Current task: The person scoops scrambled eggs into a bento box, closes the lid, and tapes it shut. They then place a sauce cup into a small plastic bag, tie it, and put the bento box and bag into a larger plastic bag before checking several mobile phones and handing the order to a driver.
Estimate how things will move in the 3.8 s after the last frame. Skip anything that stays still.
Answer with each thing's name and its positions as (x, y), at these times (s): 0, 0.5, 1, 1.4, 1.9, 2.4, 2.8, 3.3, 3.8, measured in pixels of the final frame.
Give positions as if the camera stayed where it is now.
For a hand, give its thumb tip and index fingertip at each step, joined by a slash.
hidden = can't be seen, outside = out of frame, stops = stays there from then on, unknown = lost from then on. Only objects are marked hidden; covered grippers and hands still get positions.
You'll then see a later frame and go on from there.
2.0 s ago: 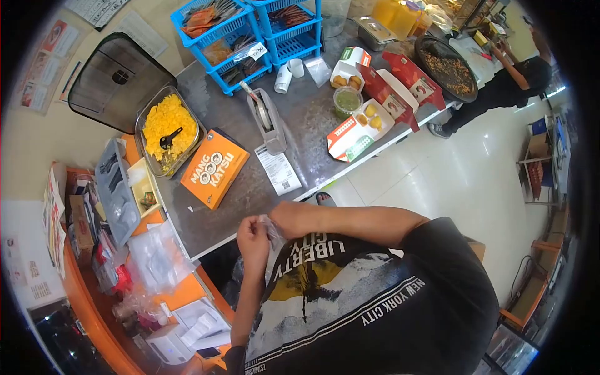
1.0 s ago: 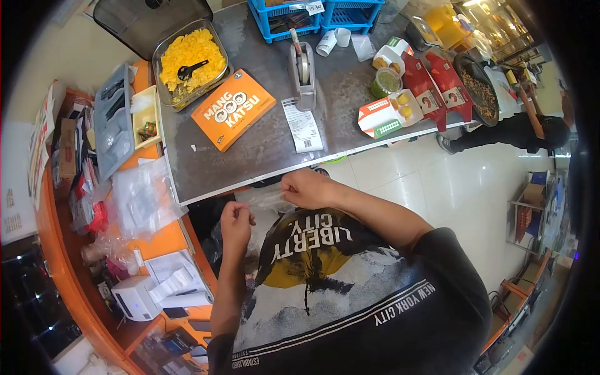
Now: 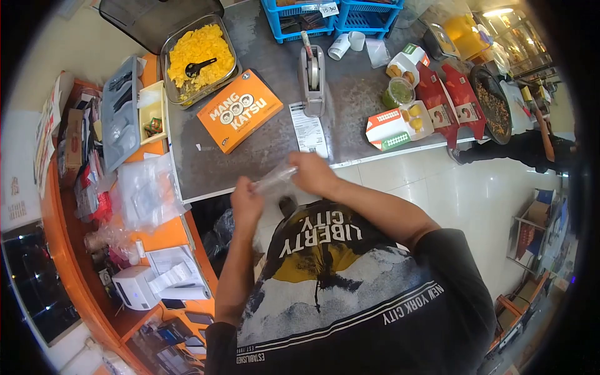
small clear plastic bag: (275, 180) (294, 170) (251, 154) (262, 170) (252, 173) (254, 166) (251, 166) (261, 162) (261, 168)
green sauce cup: (398, 93) (398, 93) (392, 90) (263, 143) (256, 171) (256, 165) (252, 166) (267, 164) (265, 171)
left hand: (256, 189)/(250, 184) (267, 183)/(269, 168) (248, 166)/(245, 162) (254, 166)/(253, 160) (231, 166)/(241, 152) (237, 167)/(239, 177) (233, 174)/(230, 158) (244, 160)/(245, 150) (251, 159)/(248, 161)
right hand: (294, 177)/(295, 169) (313, 164)/(312, 149) (396, 100)/(389, 71) (279, 160)/(261, 118) (273, 173)/(241, 154) (282, 160)/(264, 156) (264, 157)/(263, 148) (257, 147)/(243, 137) (253, 155)/(248, 150)

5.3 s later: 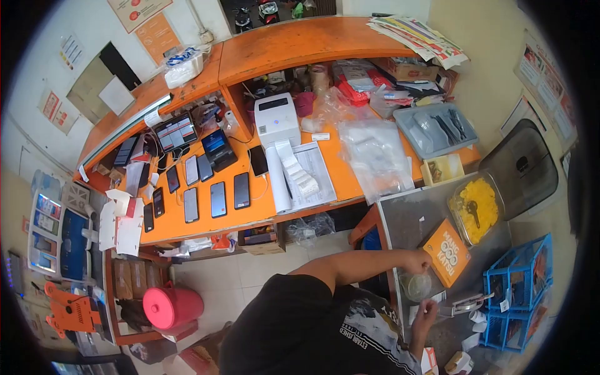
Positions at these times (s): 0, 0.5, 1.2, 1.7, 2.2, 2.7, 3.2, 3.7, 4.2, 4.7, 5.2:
small clear plastic bag: (416, 283) (416, 285) (416, 285) (419, 292) (438, 285) stops
green sauce cup: (416, 284) (414, 286) (413, 287) (418, 292) (438, 284) stops
large clear plastic bag: hidden hidden hidden hidden hidden hidden (376, 135) (376, 143) (377, 127) (393, 168) (390, 180)
left hand: (421, 273)/(419, 269) (423, 280)/(423, 276) (426, 278)/(423, 276) (418, 277)/(415, 274) (385, 196)/(386, 182) (365, 155)/(365, 147) (375, 150)/(375, 146) (376, 127)/(375, 125) (377, 135)/(380, 133) (363, 122)/(385, 136) (360, 150)/(362, 160)
right hand: (424, 302)/(423, 304) (430, 289)/(429, 292) (429, 287)/(428, 287) (421, 303)/(435, 299) (435, 286)/(458, 268) (381, 174)/(384, 164) (390, 138)/(392, 137) (375, 162)/(377, 161) (405, 91)/(406, 101) (454, 163)/(454, 169) (430, 191)/(443, 199)

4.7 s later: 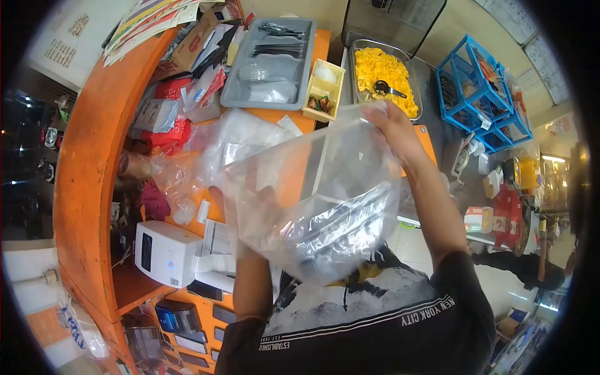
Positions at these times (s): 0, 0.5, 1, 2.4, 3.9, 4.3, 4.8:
orange Mang Katsu bento box: (420, 148) (420, 148) (420, 148) (420, 148) (403, 147) (415, 175) (390, 142)
large clear plastic bag: (314, 197) (305, 176) (330, 179) (341, 143) (321, 170) (326, 160) (388, 146)
left hand: (224, 190)/(256, 162) (250, 193)/(261, 193) (289, 177)/(294, 182) (275, 150)/(261, 141) (346, 180)/(355, 164) (387, 124)/(379, 93) (450, 157)/(439, 125)
right hand: (366, 108)/(368, 111) (347, 135)/(364, 125) (295, 196)/(306, 191) (375, 128)/(364, 93) (417, 140)/(407, 139) (435, 144)/(416, 151) (417, 154)/(406, 138)

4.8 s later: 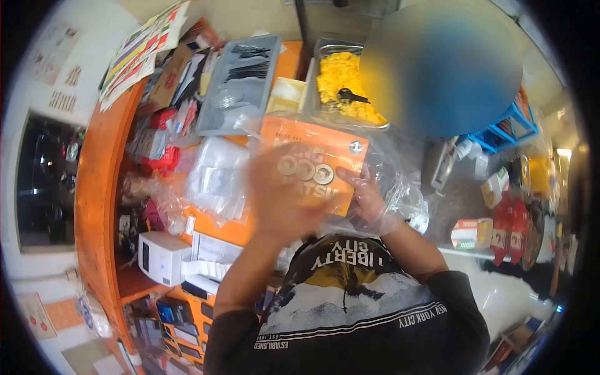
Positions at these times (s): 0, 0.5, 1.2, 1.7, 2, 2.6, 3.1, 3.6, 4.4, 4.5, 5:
orange Mang Katsu bento box: (312, 166) (322, 160) (331, 167) stops
large clear plastic bag: (319, 169) (324, 183) (345, 177) (345, 176) (345, 176) (345, 176) (345, 176) (344, 164) (336, 167) (332, 164) (335, 162)
black plastic spoon: hidden hidden hidden (249, 54) (247, 49) (257, 38) (394, 169) (346, 153) (329, 158) stops
thin black straw: hidden hidden hidden hidden (231, 67) (222, 39) (351, 154) (347, 158) (342, 165) stops
left hand: (335, 190)/(307, 158) (323, 187)/(337, 180) (230, 104)/(228, 103) (245, 72)/(247, 73) (239, 64)/(239, 64) (228, 49)/(218, 44) (347, 176)/(337, 152) (342, 172)/(329, 170) (300, 137)/(300, 120) (280, 132)/(278, 125) (288, 128)/(288, 118)
right hand: (340, 177)/(335, 158) (354, 165)/(338, 162) (366, 177)/(367, 178) (255, 58)/(257, 55) (252, 44)/(256, 40) (267, 35)/(271, 33) (417, 172)/(416, 171) (373, 191)/(366, 168) (357, 166)/(362, 149) (378, 193)/(387, 173) (396, 174)/(385, 158)

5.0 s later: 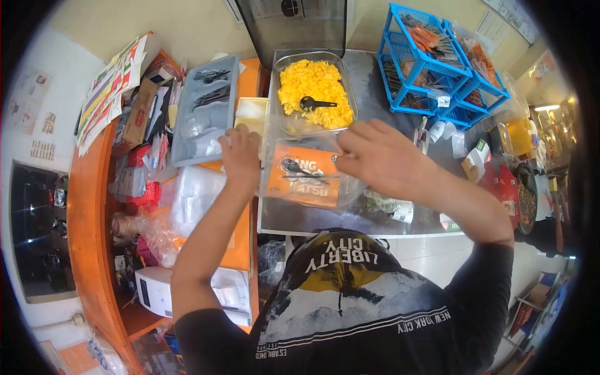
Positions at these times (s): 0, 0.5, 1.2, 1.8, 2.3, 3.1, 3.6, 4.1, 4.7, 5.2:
orange Mang Katsu bento box: (304, 175) (304, 173) (310, 188) (313, 197) (313, 198) (313, 202) (311, 196) (310, 201) (302, 200) (289, 184)
large clear plastic bag: (306, 172) (304, 170) (305, 172) (301, 184) (308, 190) (304, 192) (302, 199) (301, 195) (302, 191) (305, 192)
black plastic spoon: (299, 169) (302, 165) (304, 182) hidden hidden hidden (306, 194) hidden hidden hidden
thin black straw: (310, 176) (308, 175) (311, 196) (314, 216) (318, 210) (323, 197) (326, 190) (315, 210) (305, 200) (309, 180)
left hand: (253, 147)/(251, 138) (270, 222)/(250, 157) (249, 167)/(264, 157) (263, 154)/(281, 154) (288, 181)/(282, 172) (287, 162)/(293, 164) (260, 173)/(253, 176) (268, 174)/(277, 165) (269, 185)/(269, 177) (267, 183)/(269, 187)
right hand: (359, 174)/(343, 161) (326, 161)/(335, 135) (338, 129)/(326, 127) (286, 191)/(280, 156) (281, 170)/(278, 168) (308, 177)/(304, 160) (336, 221)/(337, 220) (286, 174)/(289, 162) (290, 173)/(287, 163) (252, 115)/(253, 111)

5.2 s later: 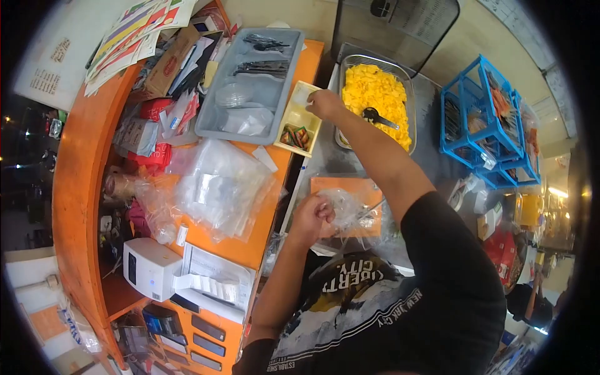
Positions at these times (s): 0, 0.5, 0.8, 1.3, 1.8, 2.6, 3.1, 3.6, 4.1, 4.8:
orange Mang Katsu bento box: (347, 206) (347, 206) (347, 206) (375, 218) (363, 210) (373, 213) (379, 216) (385, 217) (376, 214) (392, 222)
large clear plastic bag: (345, 208) (345, 206) (346, 208) (369, 217) (371, 213) (379, 215) (383, 217) (391, 220) (381, 216) (397, 224)
black plastic spoon: hidden hidden hidden (380, 222) (358, 212) (365, 217) (370, 223) (377, 225) (370, 222) (385, 228)
thin white cable tie: hidden hidden (303, 94) (378, 173) (431, 251) (418, 241) (423, 240) (429, 239) (443, 226) (432, 237)
left hand: (324, 198)/(326, 203) (329, 197)/(333, 202) (331, 196)/(334, 204) (352, 196)/(359, 201) (407, 229)/(398, 213) (406, 228)/(402, 216) (409, 239)/(407, 228) (425, 231)/(421, 231) (419, 232)/(417, 230) (429, 225)/(428, 225)
right hand: (310, 106)/(311, 102) (303, 102)/(304, 99) (303, 93)/(304, 91) (407, 153)/(407, 148) (430, 252)/(426, 252) (427, 246)/(427, 244) (425, 251)/(428, 250) (429, 242)/(431, 234) (432, 231)/(429, 227) (429, 237)/(430, 233)

